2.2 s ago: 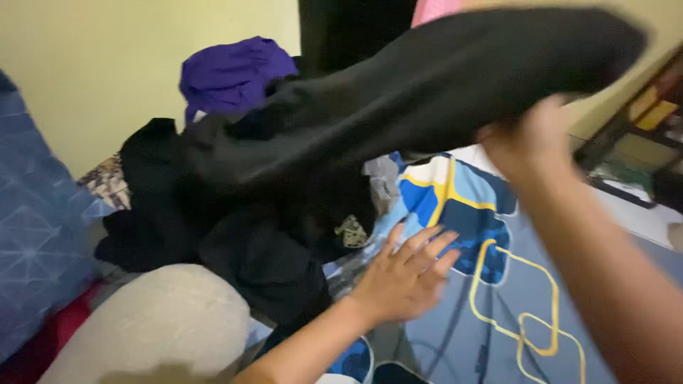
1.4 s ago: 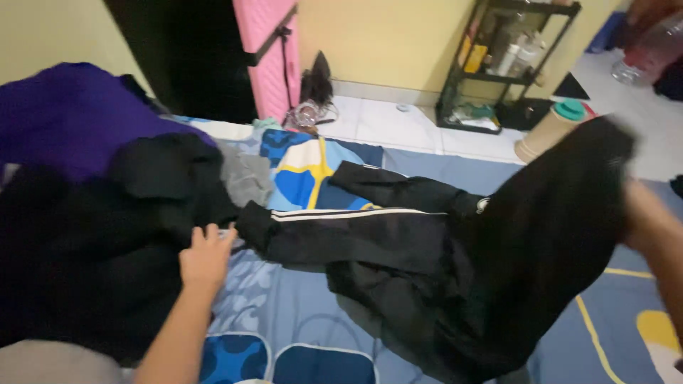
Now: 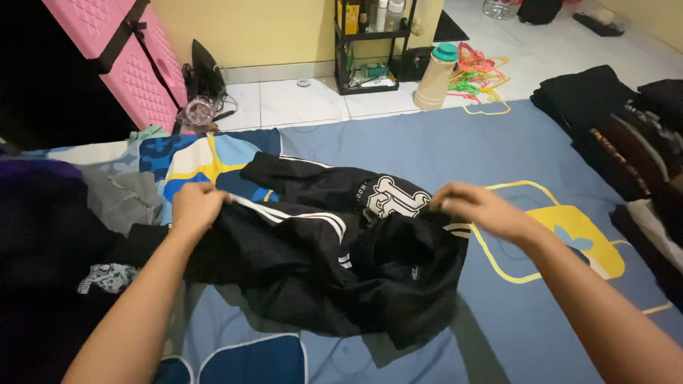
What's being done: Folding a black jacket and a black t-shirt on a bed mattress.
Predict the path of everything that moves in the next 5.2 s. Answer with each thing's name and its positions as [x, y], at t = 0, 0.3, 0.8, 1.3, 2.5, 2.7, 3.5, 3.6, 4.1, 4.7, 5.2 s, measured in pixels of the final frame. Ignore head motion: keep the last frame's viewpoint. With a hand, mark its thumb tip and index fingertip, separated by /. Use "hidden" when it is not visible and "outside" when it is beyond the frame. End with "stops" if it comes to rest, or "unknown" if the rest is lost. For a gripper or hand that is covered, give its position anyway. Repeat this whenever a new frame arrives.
black zip jacket with white stripes: [336, 251] [340, 257] [347, 254] [344, 243] [570, 162] [559, 182] [392, 255] [386, 245] [382, 256] [391, 227] [382, 216]
left hand: [226, 195]/[220, 196] [185, 176]/[180, 177] [310, 226]/[307, 199] [311, 195]/[304, 196] [547, 198]/[551, 189] [485, 216]/[480, 211] [277, 292]/[279, 272] [275, 295]/[279, 280] [248, 269]/[259, 264] [298, 268]/[300, 258] [249, 159]/[261, 165]
right hand: [448, 201]/[434, 197] [469, 227]/[460, 211] [443, 168]/[444, 188] [456, 253]/[444, 214] [596, 62]/[576, 73] [638, 37]/[625, 39] [327, 203]/[333, 194] [370, 304]/[385, 301] [496, 350]/[476, 322] [540, 295]/[540, 280] [539, 181]/[527, 175]

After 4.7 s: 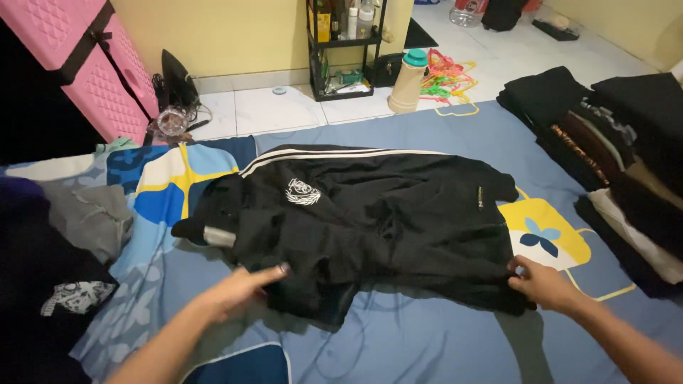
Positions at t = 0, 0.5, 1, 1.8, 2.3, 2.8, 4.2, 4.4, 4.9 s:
black zip jacket with white stripes: [368, 224] [357, 213] [344, 58] [367, 257] [372, 262] [369, 262] [383, 262] [383, 262] [370, 255]
left hand: [278, 271]/[280, 261] [221, 164]/[234, 170] [91, 41]/[79, 22] outside [190, 289]/[188, 290] [175, 309]/[175, 308] [197, 249]/[176, 259] [224, 238]/[213, 250] [213, 234]/[193, 225]
right hand: [512, 278]/[512, 264] [502, 169]/[491, 165] unknown

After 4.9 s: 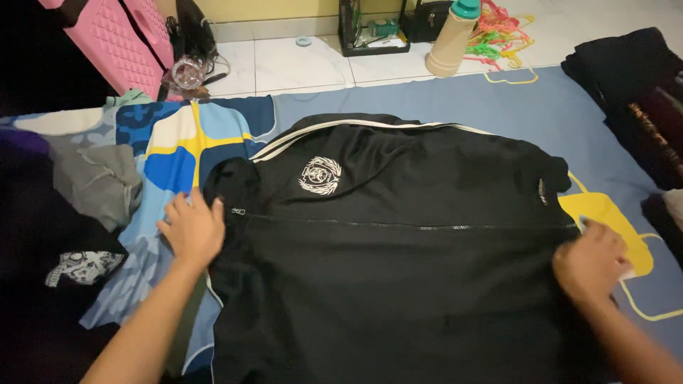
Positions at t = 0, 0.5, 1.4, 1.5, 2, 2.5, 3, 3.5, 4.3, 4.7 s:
black zip jacket with white stripes: [395, 245] [403, 247] [404, 253] [406, 253] [385, 251] [390, 253] [385, 255] [391, 255] [380, 214] [382, 222]
left hand: [225, 205]/[204, 193] [332, 322]/[320, 262] outside/[296, 370] outside/[288, 376] [232, 322]/[212, 311] [229, 351]/[219, 345] [184, 348]/[173, 360] [190, 338]/[199, 341] [208, 199]/[209, 203] [216, 230]/[219, 211]
right hand: [557, 246]/[575, 236] [383, 317]/[380, 268] outside/[334, 324] outside/[340, 348] [532, 309]/[537, 286] [627, 376]/[629, 379] [625, 381]/outside outside [618, 251]/[603, 244] [592, 261]/[599, 262]

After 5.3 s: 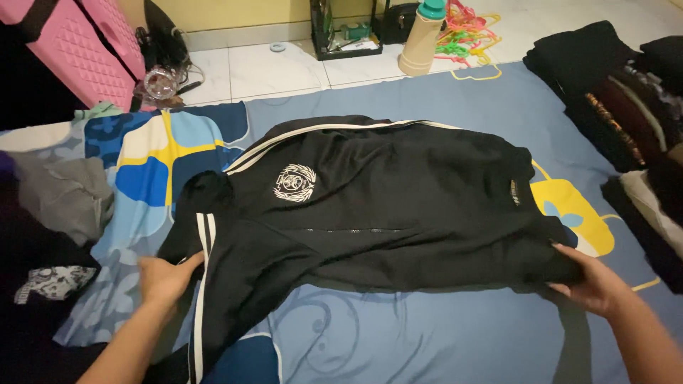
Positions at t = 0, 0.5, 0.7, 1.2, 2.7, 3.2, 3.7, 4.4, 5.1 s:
black zip jacket with white stripes: [368, 213] [355, 211] [335, 164] [347, 105] [357, 224] [358, 229] [347, 236] [353, 223] [350, 212]
left hand: [200, 256]/[151, 262] [196, 226]/[171, 227] [162, 125]/[136, 116] [83, 187]/[69, 163] [228, 326]/[234, 300] unknown
right hand: [555, 247]/[546, 255] [529, 206]/[523, 210] [523, 103]/[518, 90] [576, 80]/[574, 83] [487, 111]/[499, 106] [391, 54]/[392, 45] [483, 136]/[497, 148] [502, 137]/[498, 135] [505, 159]/[500, 140]

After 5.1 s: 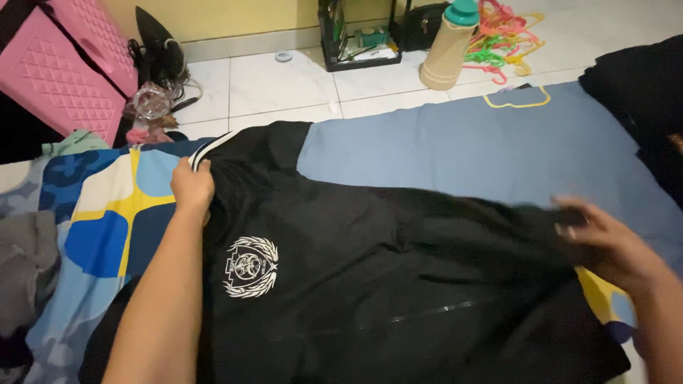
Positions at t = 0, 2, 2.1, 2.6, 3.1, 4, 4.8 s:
black zip jacket with white stripes: [352, 288] [382, 273] [372, 281] [344, 270] [347, 271] [347, 282] [333, 303]
left hand: [205, 159]/[199, 163] [79, 68]/[36, 42] [118, 98]/[50, 84] [229, 197]/[200, 177] [225, 192]/[189, 177] [349, 286]/[346, 246] outside
right hand: [562, 234]/[553, 201] outside [632, 108]/[642, 104] [488, 205]/[497, 180] [532, 191]/[550, 193] [529, 222]/[558, 233] [605, 333]/[614, 322]

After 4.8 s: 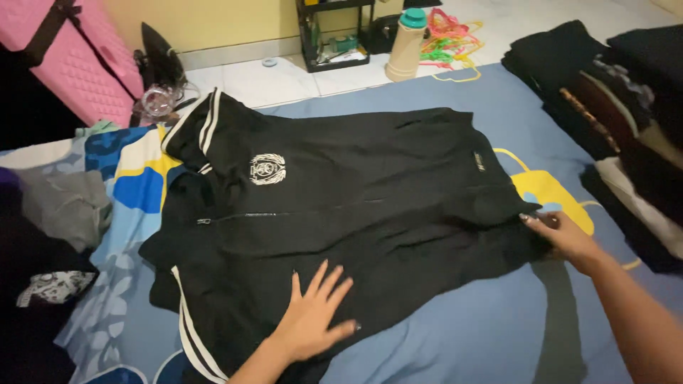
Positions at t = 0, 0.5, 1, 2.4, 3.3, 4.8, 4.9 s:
black zip jacket with white stripes: [336, 213] [350, 224] [353, 231] [359, 227] [364, 238] [348, 219] [344, 221]
left hand: [353, 318]/[345, 272] [309, 354]/[312, 333] outside [200, 310]/[203, 334] [197, 363]/[169, 336] [398, 213]/[382, 190] [396, 217]/[387, 199]
right hand: [528, 218]/[538, 219] [573, 249]/[570, 246] [568, 262]/[571, 269] [548, 234]/[559, 253] [558, 242]/[571, 238] [489, 145]/[482, 139] [484, 149]/[481, 137]

